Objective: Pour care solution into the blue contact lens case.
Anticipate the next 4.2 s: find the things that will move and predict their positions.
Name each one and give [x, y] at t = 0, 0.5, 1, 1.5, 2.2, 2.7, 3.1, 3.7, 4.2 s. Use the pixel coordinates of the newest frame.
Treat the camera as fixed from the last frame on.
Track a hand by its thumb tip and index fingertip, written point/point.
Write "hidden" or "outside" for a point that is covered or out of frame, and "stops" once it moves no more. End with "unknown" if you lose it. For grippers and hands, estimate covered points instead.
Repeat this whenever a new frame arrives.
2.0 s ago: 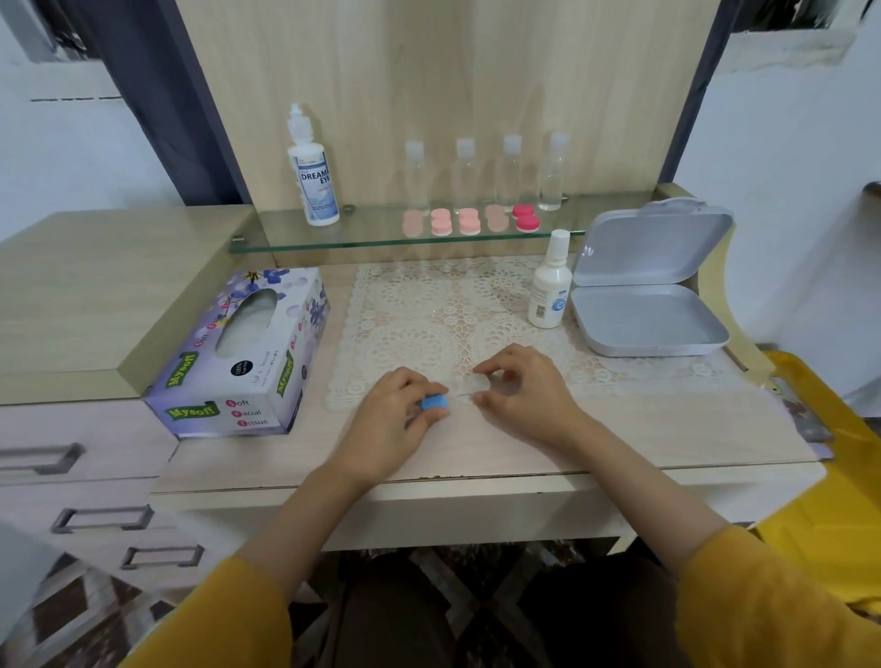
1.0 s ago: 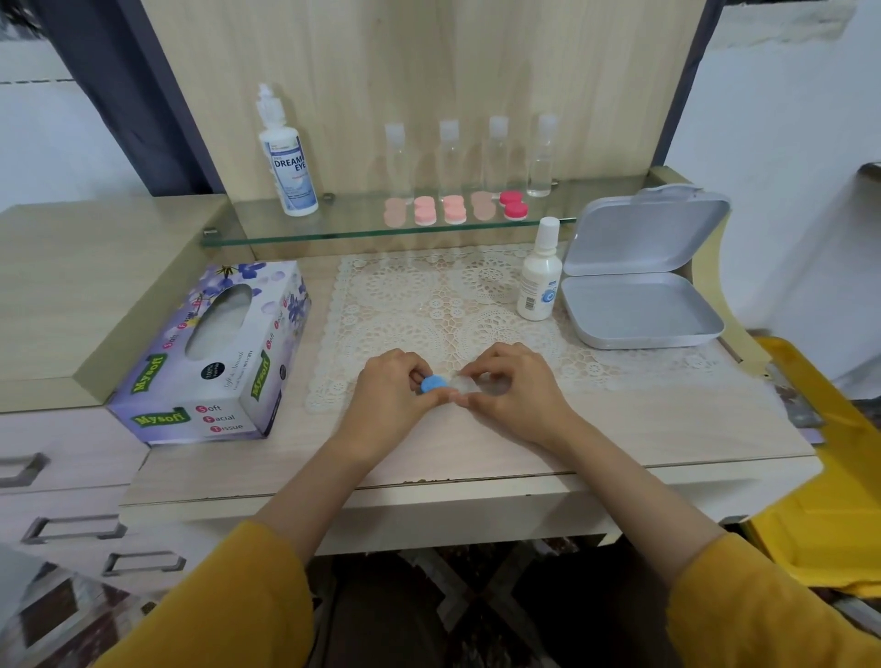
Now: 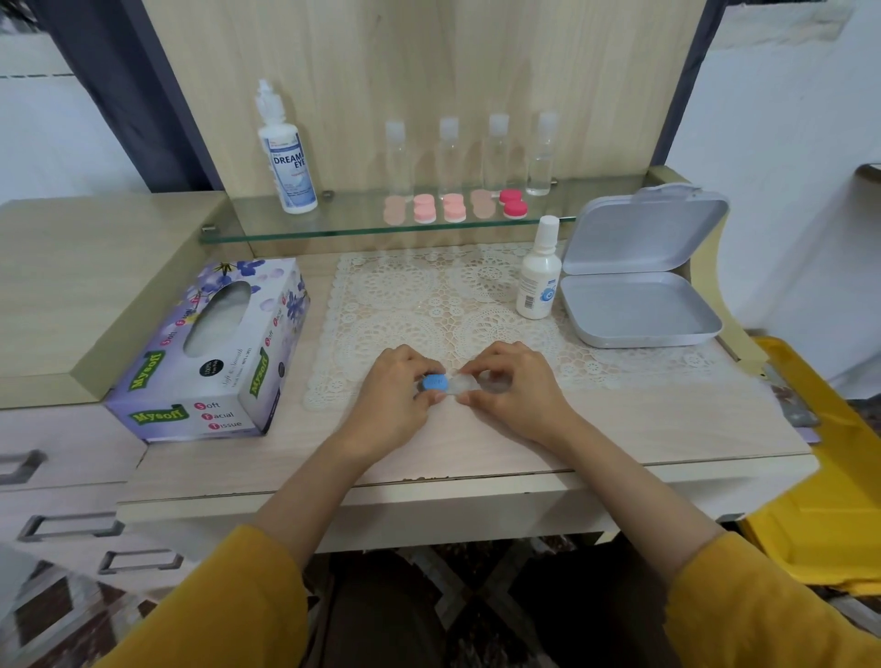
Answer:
white lens case cap: hidden hidden hidden [503, 392] [481, 387] [465, 384] stops
right hand: [453, 393]/[456, 373] [454, 394]/[455, 374] [479, 405]/[480, 361] [498, 399]/[495, 389] [449, 392]/[476, 380] [455, 400]/[455, 379] [453, 405]/[451, 379] [469, 400]/[449, 384] [452, 410]/[459, 378]

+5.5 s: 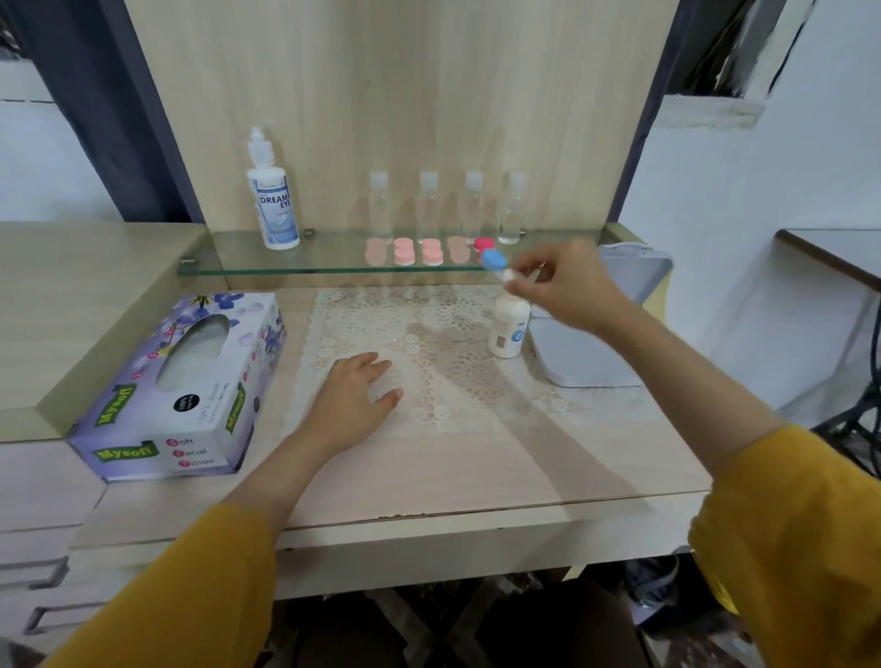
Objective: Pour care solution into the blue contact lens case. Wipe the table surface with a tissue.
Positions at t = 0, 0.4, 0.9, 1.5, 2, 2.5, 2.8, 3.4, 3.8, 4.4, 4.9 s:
clear contact lens case: [502, 266] [524, 230] [513, 248] stops
blue lens case cap: [493, 259] [520, 226] [510, 242] stops
white lens case cap: [511, 274] [513, 268] [515, 261] stops
small white solution bottle: [509, 321] [509, 321] [509, 321] [509, 321] [494, 322] [353, 219] [314, 208] stops
white tissue: [193, 355] [193, 355] [193, 355] [193, 355] [193, 355] [193, 355] [193, 355] [193, 355] [193, 355] [207, 341] [207, 342]
left hand: [399, 385]/[387, 355] [398, 384]/[386, 354] [397, 385]/[386, 354] [389, 391]/[381, 368] [351, 372]/[352, 346] [248, 349]/[243, 321] [247, 350]/[246, 322] [247, 348]/[243, 319] [213, 352]/[229, 367] [200, 359]/[209, 348] [184, 356]/[204, 369]
right hand: [507, 275]/[506, 277] [514, 237]/[538, 237] [500, 247]/[529, 238] [501, 295]/[524, 270] [484, 317]/[502, 303] [337, 216]/[356, 202] [300, 205]/[320, 196] [299, 206]/[335, 183] [351, 253]/[370, 240] [374, 408]/[384, 379] [375, 406]/[383, 376]

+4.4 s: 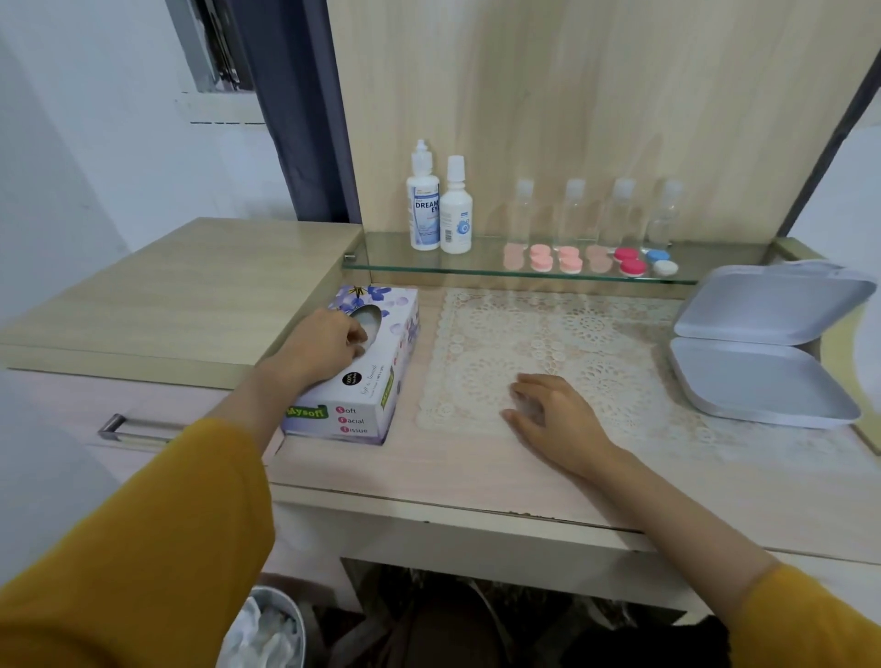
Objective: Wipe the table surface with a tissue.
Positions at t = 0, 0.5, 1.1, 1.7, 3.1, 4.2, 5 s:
white tissue: [365, 326] [366, 327] [382, 301] [542, 422] [531, 426] [558, 406] [582, 429]
left hand: [357, 342]/[362, 333] [345, 338]/[359, 351] [378, 289]/[386, 302] [546, 406]/[547, 410] [509, 404]/[486, 399] [532, 401]/[534, 372] [476, 413]/[478, 381]
right hand: [503, 407]/[511, 380] [503, 405]/[510, 377] [504, 407]/[510, 380] [604, 408]/[599, 397] [542, 405]/[569, 420] [575, 402]/[564, 383] [589, 454]/[576, 426]

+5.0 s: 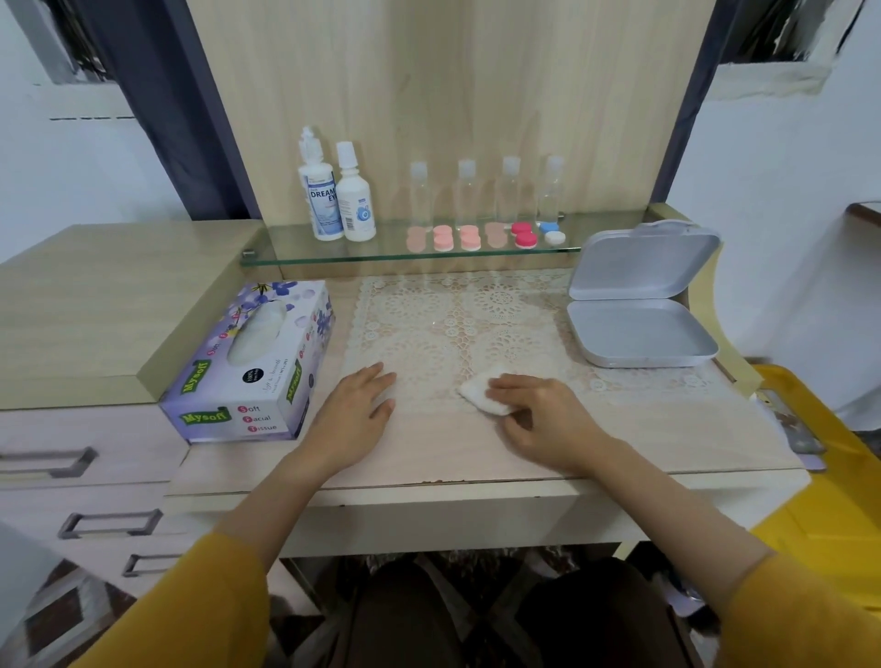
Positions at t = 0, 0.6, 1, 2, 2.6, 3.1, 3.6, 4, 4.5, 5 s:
white tissue: [483, 394] [420, 385] [488, 415] [390, 408] [499, 360] [367, 435] [156, 662] outside outside outside
left hand: [391, 395]/[393, 364] [378, 393]/[379, 360] [377, 394]/[380, 361] [365, 389]/[371, 359] [365, 388]/[372, 359] [325, 423]/[345, 402] outside outside outside outside
right hand: [498, 417]/[486, 393] [431, 392]/[409, 367] [507, 431]/[481, 399] [401, 422]/[380, 394] [507, 370]/[497, 343] [400, 435]/[369, 425] [170, 651]/[154, 660] [188, 664]/outside outside outside

